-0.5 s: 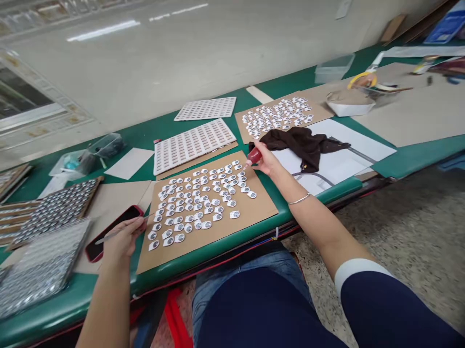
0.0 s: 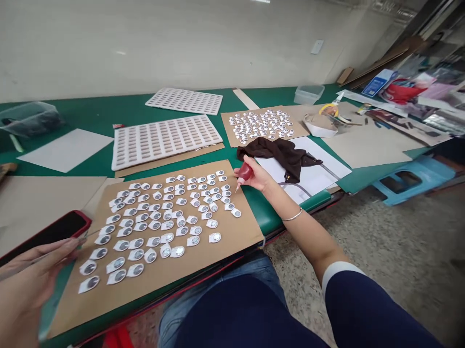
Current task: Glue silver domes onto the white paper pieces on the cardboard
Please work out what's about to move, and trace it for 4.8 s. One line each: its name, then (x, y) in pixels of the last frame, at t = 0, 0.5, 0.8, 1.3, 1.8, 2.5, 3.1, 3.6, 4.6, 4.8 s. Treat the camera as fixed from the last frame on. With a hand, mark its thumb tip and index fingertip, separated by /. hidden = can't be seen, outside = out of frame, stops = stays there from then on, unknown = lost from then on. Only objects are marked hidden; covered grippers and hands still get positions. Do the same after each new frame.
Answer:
red glue squeeze bottle: (245, 173) (233, 153) (235, 156) (228, 150) (224, 153) (211, 168) (207, 180) (207, 181) (208, 179) (209, 178)
metal tweezers: (109, 232) (152, 214) (185, 206) (185, 213) (186, 214) (202, 227) (207, 229) stops
right hand: (244, 156)/(243, 165) (233, 133)/(230, 143) (237, 136)/(232, 144) (230, 129)/(227, 146) (228, 134)/(220, 147) (198, 166)/(208, 171) (191, 186)/(203, 181) (192, 188)/(203, 182) (193, 183)/(204, 180) (193, 183)/(204, 179)

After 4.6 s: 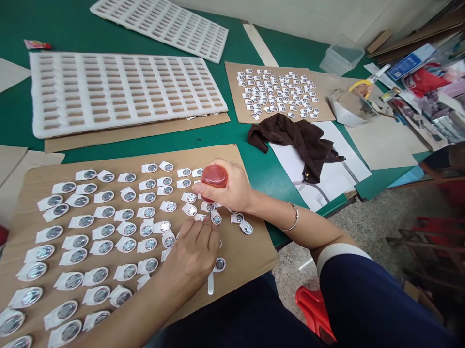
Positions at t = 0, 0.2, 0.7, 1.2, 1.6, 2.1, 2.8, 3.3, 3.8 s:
red glue squeeze bottle: (213, 180) (214, 179) (215, 179) (216, 177) (217, 179) (216, 184) (236, 192) (240, 198) (237, 199)
metal tweezers: (211, 255) (212, 255) (211, 255) (210, 255) (208, 255) (204, 252) (183, 205) (178, 205) (177, 207)
left hand: (209, 234)/(215, 233) (209, 234)/(215, 231) (211, 233)/(217, 228) (209, 232)/(216, 228) (208, 233)/(217, 232) (210, 230)/(212, 241) (205, 209)/(201, 210) stops
right hand: (189, 190)/(205, 179) (189, 190)/(206, 178) (190, 188)/(208, 178) (192, 188)/(209, 178) (192, 190)/(209, 179) (191, 198)/(208, 181) (215, 209)/(223, 177) (219, 213)/(228, 197) (215, 216)/(224, 199)

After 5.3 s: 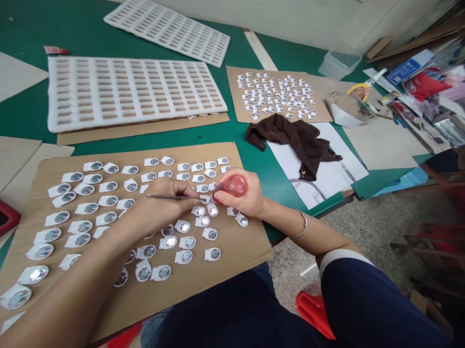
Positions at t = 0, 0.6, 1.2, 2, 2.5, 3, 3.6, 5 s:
red glue squeeze bottle: (232, 186) (234, 185) (234, 186) (235, 186) (236, 186) (246, 128) (229, 139) (209, 163)
metal tweezers: (174, 197) (173, 197) (173, 198) (173, 198) (173, 199) (163, 197) (170, 204) (207, 223)
left hand: (200, 202)/(198, 203) (200, 203)/(198, 203) (199, 203)/(198, 203) (199, 203)/(199, 203) (200, 203)/(199, 203) (194, 191)/(192, 191) (194, 193)/(194, 193) (202, 209)/(210, 210)
right hand: (212, 197)/(221, 187) (213, 194)/(222, 185) (214, 195)/(223, 185) (215, 195)/(224, 184) (215, 196)/(224, 185) (244, 106)/(239, 122) (220, 123)/(225, 130) (186, 172)/(202, 163)

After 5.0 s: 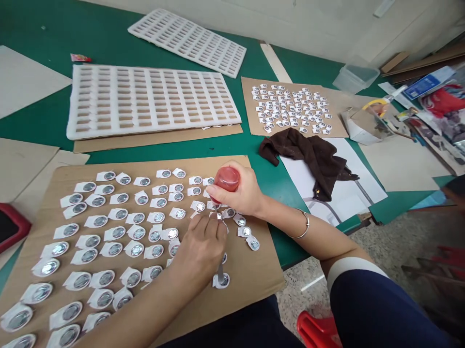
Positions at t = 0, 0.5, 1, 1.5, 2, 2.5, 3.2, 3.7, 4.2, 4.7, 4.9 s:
red glue squeeze bottle: (226, 182) (224, 183) (224, 183) (224, 182) (225, 182) (225, 180) (228, 179) (228, 181) (240, 184) (246, 195) (244, 195)
metal tweezers: (220, 246) (221, 247) (221, 248) (221, 247) (221, 248) (221, 247) (216, 248) (199, 230) (191, 205) (186, 208) (186, 208)
left hand: (215, 230)/(222, 230) (217, 228)/(222, 228) (215, 228)/(221, 229) (217, 226)/(221, 232) (217, 227)/(222, 230) (217, 228)/(221, 228) (212, 230)/(219, 237) (214, 217)/(217, 223) (211, 208)/(211, 209) stops
right hand: (203, 192)/(219, 181) (203, 194)/(217, 183) (203, 193)/(217, 182) (203, 193)/(218, 181) (204, 192)/(218, 182) (204, 188)/(218, 177) (208, 187)/(221, 177) (209, 190)/(219, 178) (222, 194)/(231, 171) (226, 205)/(234, 191) (225, 206)/(232, 193)

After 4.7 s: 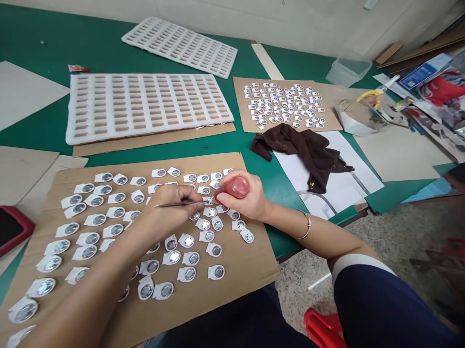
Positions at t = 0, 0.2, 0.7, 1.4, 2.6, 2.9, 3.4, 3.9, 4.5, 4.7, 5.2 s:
red glue squeeze bottle: (235, 189) (233, 189) (233, 190) (234, 188) (235, 185) (235, 184) (235, 186) (235, 190) (255, 157) (249, 150) (230, 145)
metal tweezers: (179, 204) (179, 205) (178, 205) (178, 205) (178, 206) (178, 206) (178, 206) (178, 206) (165, 204) (165, 200) (172, 207)
left hand: (204, 203)/(201, 205) (205, 203)/(202, 205) (205, 203)/(203, 204) (204, 204)/(201, 205) (203, 204)/(201, 205) (204, 204)/(202, 205) (204, 203)/(201, 205) (204, 203)/(202, 205) (200, 199)/(197, 198) (196, 193)/(193, 192) (197, 196)/(196, 194)
right hand: (215, 198)/(223, 185) (214, 200)/(222, 187) (214, 201)/(221, 189) (215, 197)/(224, 186) (216, 193)/(225, 184) (217, 193)/(226, 183) (216, 195)/(225, 184) (214, 202)/(224, 188) (256, 144)/(252, 147) (248, 133)/(246, 137) (223, 125)/(225, 132)

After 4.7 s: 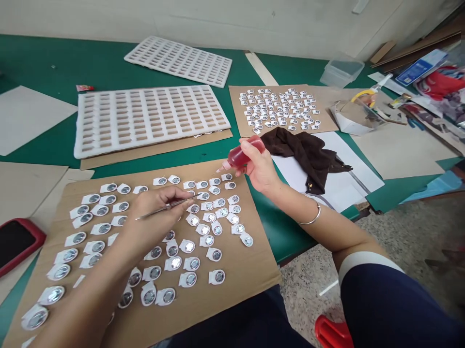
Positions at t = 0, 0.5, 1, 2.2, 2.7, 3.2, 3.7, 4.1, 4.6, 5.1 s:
red glue squeeze bottle: (243, 156) (225, 152) (226, 154) (208, 173) stops
metal tweezers: (166, 208) (173, 214) (179, 214) (209, 232) stops
left hand: (194, 199)/(192, 199) (196, 202)/(196, 200) (198, 203)/(199, 202) (203, 215)/(209, 217) (202, 215)/(208, 223) stops
right hand: (240, 141)/(240, 144) (217, 135)/(220, 140) (216, 140)/(223, 140) (187, 183)/(202, 172) stops

